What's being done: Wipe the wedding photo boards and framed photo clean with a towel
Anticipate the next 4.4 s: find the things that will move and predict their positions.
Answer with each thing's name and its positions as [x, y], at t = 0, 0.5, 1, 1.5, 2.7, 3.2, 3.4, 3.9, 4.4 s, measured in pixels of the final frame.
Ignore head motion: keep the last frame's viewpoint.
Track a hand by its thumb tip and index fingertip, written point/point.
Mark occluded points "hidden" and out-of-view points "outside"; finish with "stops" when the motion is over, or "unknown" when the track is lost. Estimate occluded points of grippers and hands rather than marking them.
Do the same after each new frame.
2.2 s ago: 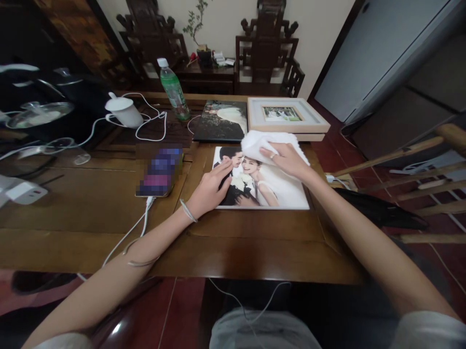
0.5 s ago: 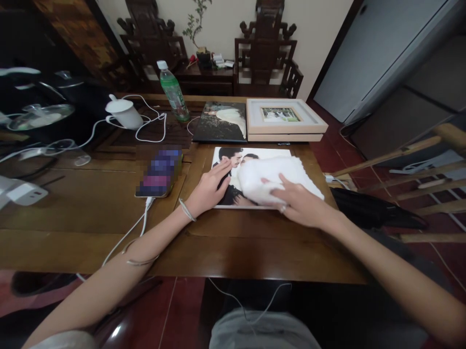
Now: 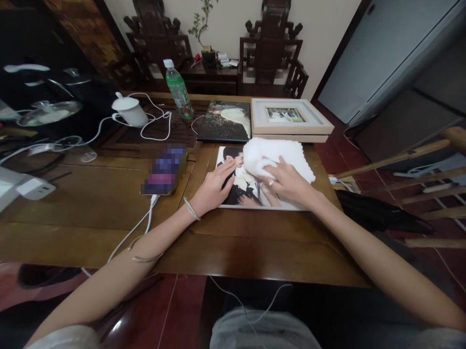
white towel: [277, 158] [276, 188] [267, 149] [282, 202] [289, 161] [244, 148] [280, 149] [300, 202] [285, 146]
right hand: [264, 178]/[256, 179] [271, 210]/[261, 213] [251, 156]/[254, 165] [282, 226]/[283, 239] [280, 173]/[288, 183] [232, 150]/[233, 160] [269, 150]/[268, 158] [303, 234]/[292, 242] [276, 156]/[281, 164]

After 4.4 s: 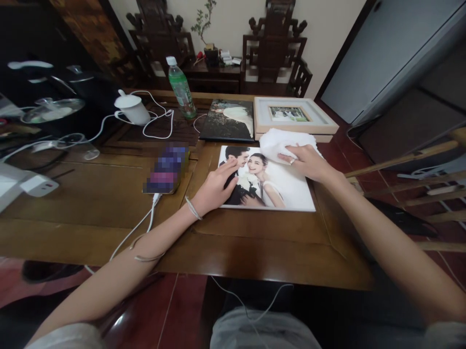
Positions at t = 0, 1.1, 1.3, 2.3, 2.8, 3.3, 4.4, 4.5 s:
white towel: [288, 145] [291, 156] [269, 182] [329, 218] [341, 191] [350, 172] [307, 186] [308, 186]
white wedding photo board: [264, 177] [264, 177] [264, 177] [315, 157] [283, 176] [262, 178] stops
left hand: [239, 178]/[244, 166] [239, 173]/[244, 162] [225, 161]/[230, 151] [246, 178]/[252, 176] [231, 165]/[232, 167] [223, 164]/[223, 167] [236, 183]/[235, 168] [237, 183]/[238, 167]
right hand: [280, 156]/[284, 164] [275, 172]/[268, 173] [260, 209]/[248, 210] [328, 183]/[357, 169] unknown

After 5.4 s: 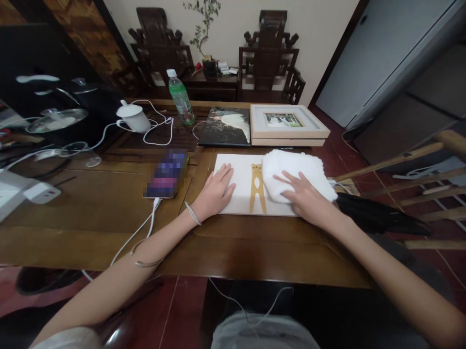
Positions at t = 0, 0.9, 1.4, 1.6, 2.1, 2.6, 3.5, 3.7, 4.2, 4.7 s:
white towel: [297, 175] [291, 164] [302, 199] [290, 166] [300, 194] [285, 160] [265, 163] [264, 161] [269, 197] [267, 178]
right hand: [300, 199]/[281, 199] [293, 186]/[274, 184] [315, 223]/[284, 222] [298, 187]/[271, 185] [312, 224]/[285, 223] [282, 177]/[264, 171] [263, 181]/[243, 177] [260, 181]/[242, 176] [263, 226]/[243, 224] [258, 201]/[242, 197]

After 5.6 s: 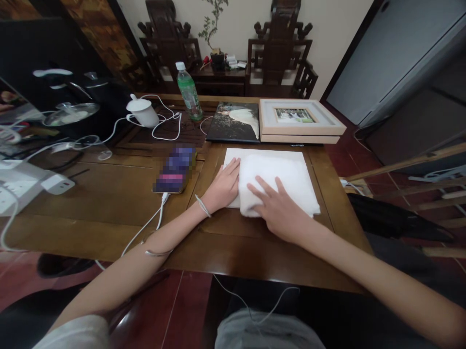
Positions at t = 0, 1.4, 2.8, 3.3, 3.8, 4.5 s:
white towel: [277, 184] [270, 153] [303, 151] [320, 204] [298, 150] [320, 206]
right hand: [264, 212]/[250, 210] [256, 166]/[245, 167] [310, 169]/[294, 169] [337, 237]/[318, 243] [312, 165]/[303, 167] [341, 236]/[319, 241]

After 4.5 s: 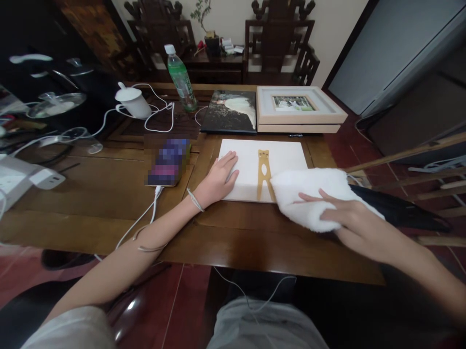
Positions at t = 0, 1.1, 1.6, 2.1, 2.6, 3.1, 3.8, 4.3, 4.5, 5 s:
white towel: [317, 197] [317, 198] [299, 145] [312, 196] [283, 155] [280, 179] [277, 191] [274, 149] [273, 154] [277, 186]
right hand: [338, 226]/[316, 232] [337, 227]/[315, 233] [305, 164]/[289, 165] [336, 224]/[307, 229] [277, 179]/[255, 172] [279, 206]/[255, 206] [266, 222]/[250, 218] [266, 168]/[247, 163] [261, 176]/[245, 171] [282, 211]/[252, 209]

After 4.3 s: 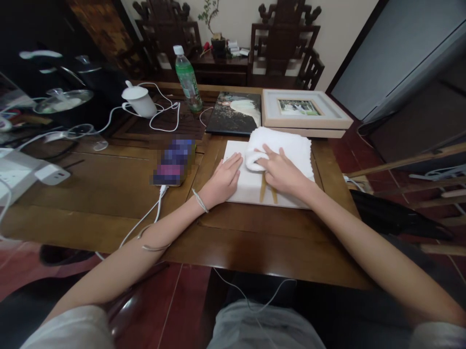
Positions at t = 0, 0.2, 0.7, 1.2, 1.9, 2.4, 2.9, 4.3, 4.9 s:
white towel: [280, 152] [278, 157] [283, 190] [268, 160] [274, 152] [264, 141] [317, 174] [309, 166] [317, 183]
left hand: [239, 172]/[247, 159] [239, 172]/[246, 158] [238, 172]/[246, 159] [235, 157]/[241, 147] [242, 174]/[249, 163] stops
right hand: [271, 171]/[252, 165] [266, 179]/[250, 173] [287, 215]/[257, 212] [247, 183]/[238, 178] [269, 166]/[258, 171] [253, 145]/[248, 151] [327, 196]/[307, 196] [324, 189]/[305, 191] [332, 211]/[312, 213]

